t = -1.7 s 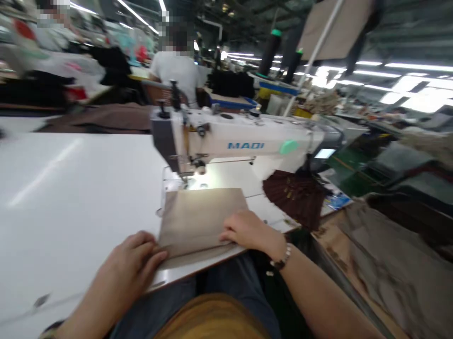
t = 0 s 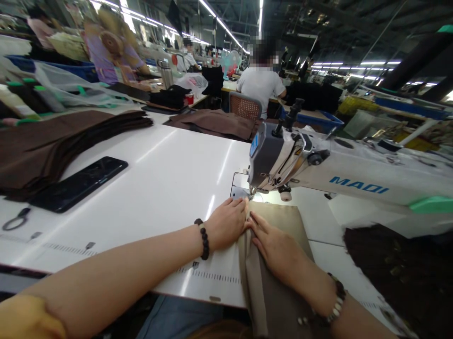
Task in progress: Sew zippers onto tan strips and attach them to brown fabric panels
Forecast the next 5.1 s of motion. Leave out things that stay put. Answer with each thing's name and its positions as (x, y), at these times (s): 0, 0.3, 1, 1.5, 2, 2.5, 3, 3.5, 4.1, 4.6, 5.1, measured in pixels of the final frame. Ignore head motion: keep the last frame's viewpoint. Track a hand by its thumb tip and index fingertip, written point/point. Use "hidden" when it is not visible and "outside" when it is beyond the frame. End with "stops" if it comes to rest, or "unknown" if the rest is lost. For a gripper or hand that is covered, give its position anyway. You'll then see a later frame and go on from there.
tan fabric piece: (277, 259) (276, 252) (279, 258) (278, 254) (272, 250) (270, 250) (284, 253) (275, 255) (276, 254) (288, 275) (287, 279)
dark brown zipper: hidden hidden hidden hidden hidden (394, 263) (255, 239) (253, 237) (251, 239) (255, 270) (255, 273)
left hand: (253, 224)/(249, 209) (254, 213)/(249, 197) (248, 322)/(259, 299) (239, 269)/(255, 266) (234, 268)/(254, 263) (231, 269)/(252, 263) (241, 270)/(250, 250) (243, 284)/(251, 276) (236, 283)/(251, 276) outside/(253, 335) outside
right hand: (256, 237)/(247, 219) (258, 223)/(251, 209) (259, 226)/(247, 211) outside (431, 268)/(406, 252) (406, 248)/(394, 247) (262, 241)/(253, 243) (259, 237)/(252, 230) (252, 221)/(246, 211) (258, 252)/(251, 229) (256, 253)/(251, 235)

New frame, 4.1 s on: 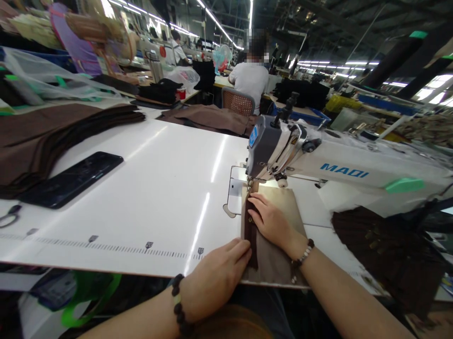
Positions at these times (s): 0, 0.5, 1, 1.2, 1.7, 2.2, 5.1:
tan fabric piece: (274, 235) (285, 252) (285, 255) (285, 257) (285, 255) (285, 256) hidden
dark brown zipper: (251, 224) (256, 251) (256, 253) (256, 255) (257, 253) (255, 256) hidden
left hand: (240, 262)/(252, 256) (255, 309)/(257, 304) (257, 315)/(258, 310) (257, 314)/(256, 311) (256, 314)/(254, 313) (248, 218)/(252, 212) (84, 112)/(81, 110)
right hand: (251, 209)/(245, 200) (258, 235)/(251, 216) (256, 237)/(250, 221) (255, 236)/(250, 215) stops

